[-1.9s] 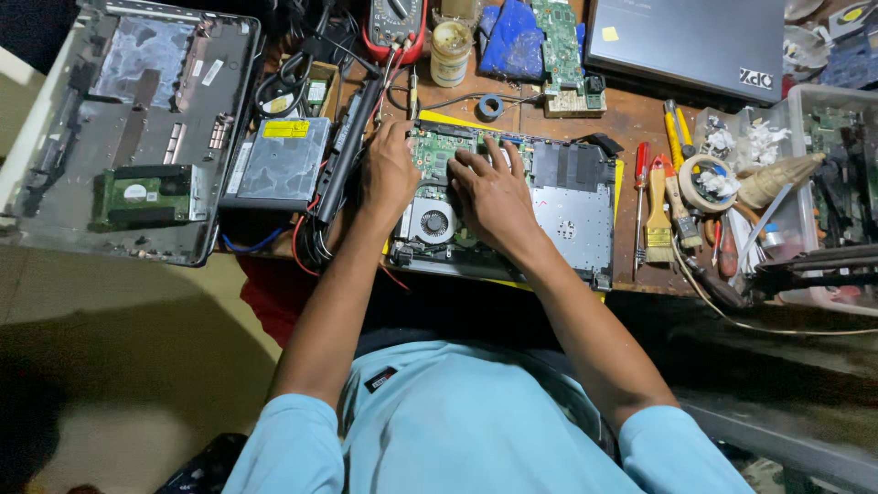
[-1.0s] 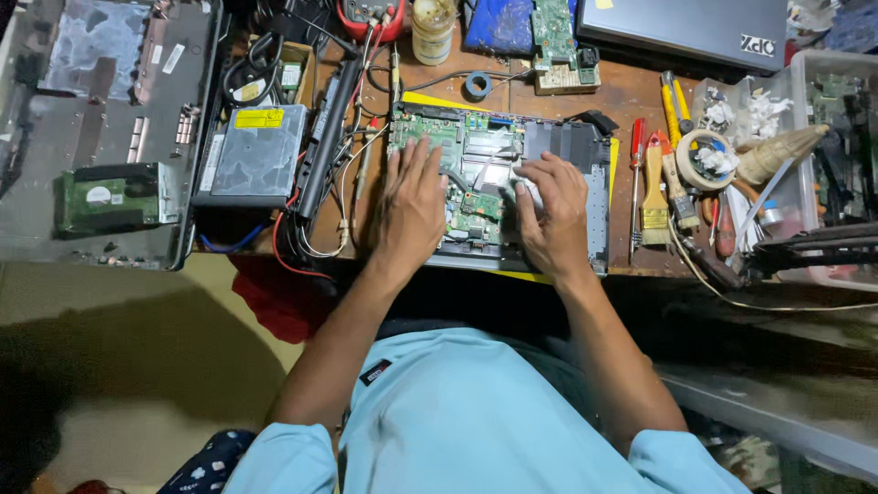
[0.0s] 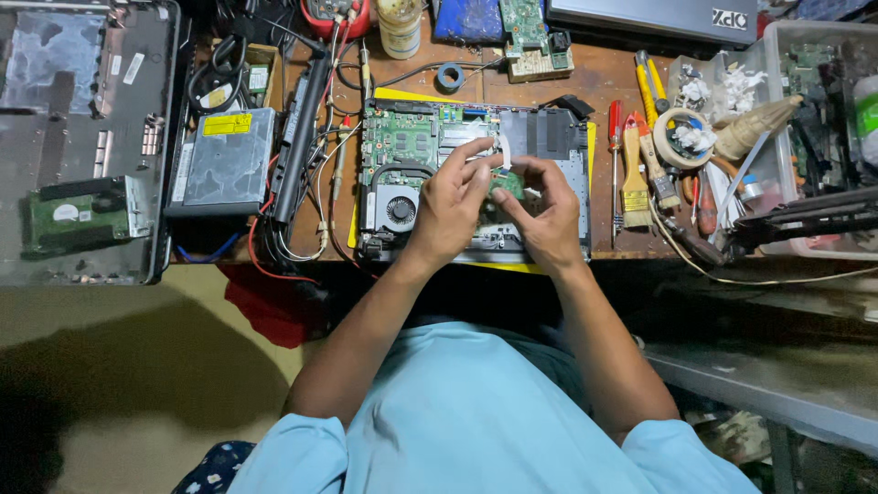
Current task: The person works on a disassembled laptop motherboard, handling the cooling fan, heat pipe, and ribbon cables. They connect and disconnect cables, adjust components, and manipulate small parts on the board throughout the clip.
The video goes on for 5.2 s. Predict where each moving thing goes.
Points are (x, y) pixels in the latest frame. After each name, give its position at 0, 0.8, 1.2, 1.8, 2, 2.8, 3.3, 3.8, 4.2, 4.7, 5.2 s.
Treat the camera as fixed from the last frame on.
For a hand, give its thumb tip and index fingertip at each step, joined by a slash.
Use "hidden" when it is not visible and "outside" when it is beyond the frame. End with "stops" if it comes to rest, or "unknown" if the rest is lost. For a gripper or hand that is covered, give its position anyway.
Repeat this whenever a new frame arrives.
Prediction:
small green circuit board: (505, 185) (585, 136) (587, 132) (576, 137) (582, 140) stops
long white ribbon cable: (503, 151) (540, 139) (539, 146) (535, 141) stops
left hand: (486, 172)/(494, 140) (503, 174)/(502, 155) (500, 174)/(501, 152) (498, 179)/(500, 154) (498, 179)/(500, 155) (496, 173)/(502, 153) (414, 162)/(405, 139) stops
right hand: (495, 192)/(514, 161) (587, 137)/(586, 134) (586, 139)/(589, 119) (573, 151)/(575, 136) (575, 158)/(580, 140) (543, 165)/(544, 154) (504, 176)/(510, 167) stops

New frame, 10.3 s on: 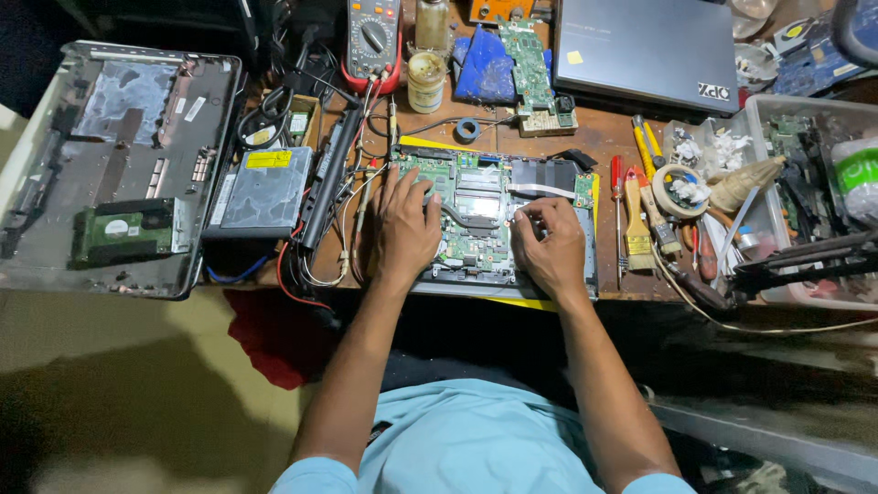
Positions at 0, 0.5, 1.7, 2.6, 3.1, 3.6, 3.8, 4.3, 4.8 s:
long white ribbon cable: (542, 189) (542, 189) (542, 189) hidden hidden hidden hidden (565, 188) (563, 188)
left hand: (436, 198)/(430, 186) (438, 197)/(431, 185) (441, 196)/(443, 192) (563, 200)/(565, 187) (567, 201)/(569, 188) (571, 208)/(568, 176) (573, 205)/(569, 175) stops
right hand: (520, 214)/(523, 213) (519, 211)/(522, 212) (565, 194)/(553, 197) (584, 204)/(593, 194) (585, 199)/(589, 192) (590, 208)/(589, 200) (591, 209)/(591, 199) (605, 210)/(596, 199) (589, 211)/(587, 204)

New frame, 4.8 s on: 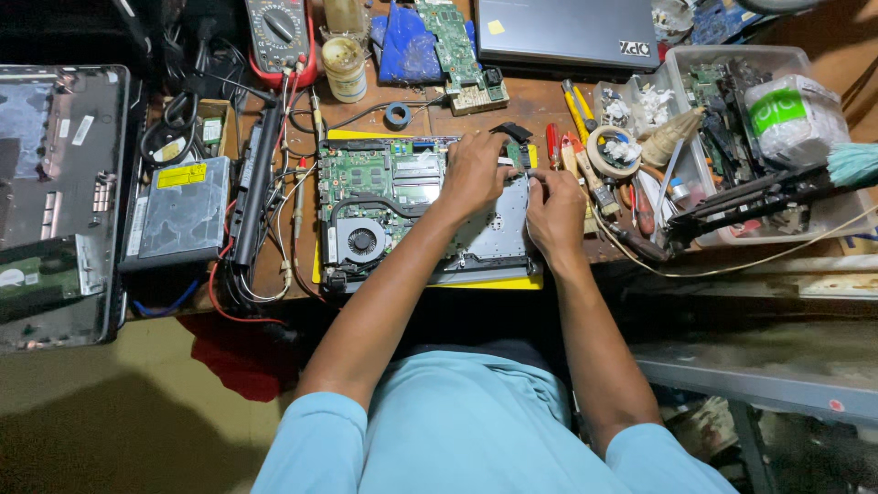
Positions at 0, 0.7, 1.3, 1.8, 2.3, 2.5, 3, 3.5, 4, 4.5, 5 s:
long white ribbon cable: (505, 162) (504, 162) hidden hidden hidden hidden hidden (487, 165) (487, 165) hidden hidden
left hand: (512, 174)/(507, 143) (512, 173)/(511, 143) (520, 179)/(512, 146) (512, 177)/(512, 149) (514, 175)/(513, 151) (514, 176)/(513, 152) (509, 177)/(520, 159) (462, 166)/(466, 135) (384, 197)/(374, 176) (383, 201)/(373, 180) (414, 169)/(413, 158)
right hand: (532, 182)/(530, 176) (524, 178)/(523, 167) (533, 176)/(533, 165) (537, 189)/(525, 170) (531, 196)/(521, 174) (530, 190)/(522, 171) (525, 190)/(521, 174) (564, 188)/(560, 176) (500, 194)/(493, 183) (457, 181)/(451, 169) (438, 165)/(436, 156)

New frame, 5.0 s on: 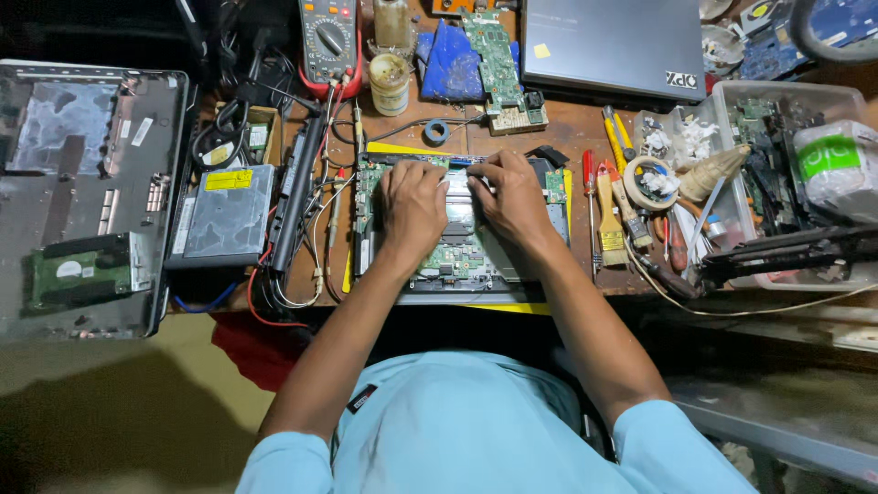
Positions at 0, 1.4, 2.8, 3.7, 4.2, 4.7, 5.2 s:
left hand: (447, 185)/(446, 174) (445, 180)/(450, 175) (445, 181)/(449, 175) (446, 162)/(447, 159) (444, 172)/(451, 168) (441, 179)/(449, 178) (439, 179)/(449, 177)
right hand: (471, 183)/(470, 174) (468, 171)/(471, 163) stops

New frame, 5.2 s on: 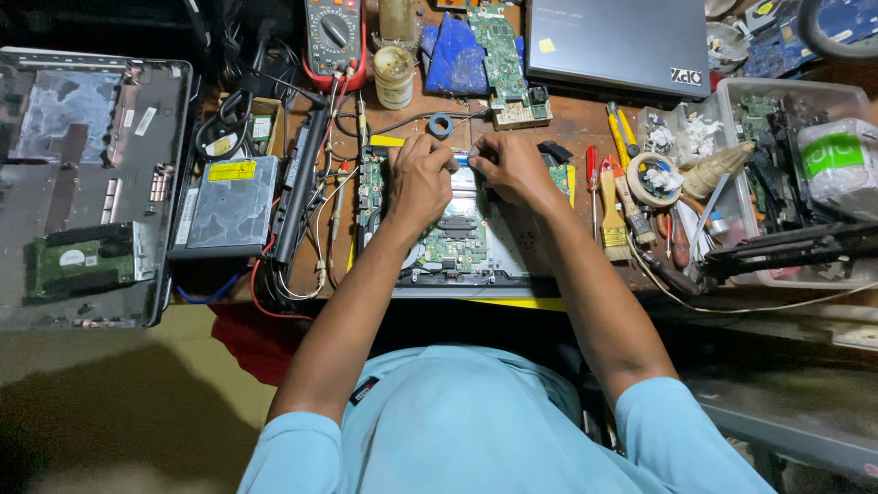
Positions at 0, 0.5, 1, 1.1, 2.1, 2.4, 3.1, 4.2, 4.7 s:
left hand: (442, 174)/(452, 172) (442, 166)/(453, 161) (444, 167)/(455, 164) (444, 166)/(454, 163) (454, 158)/(453, 167) (453, 160)/(451, 166) stops
right hand: (474, 165)/(478, 157) (475, 168)/(479, 161) (476, 169)/(477, 163) (477, 167)/(477, 162) (487, 177)/(478, 161) (481, 172)/(481, 165) (475, 168)/(477, 162) stops

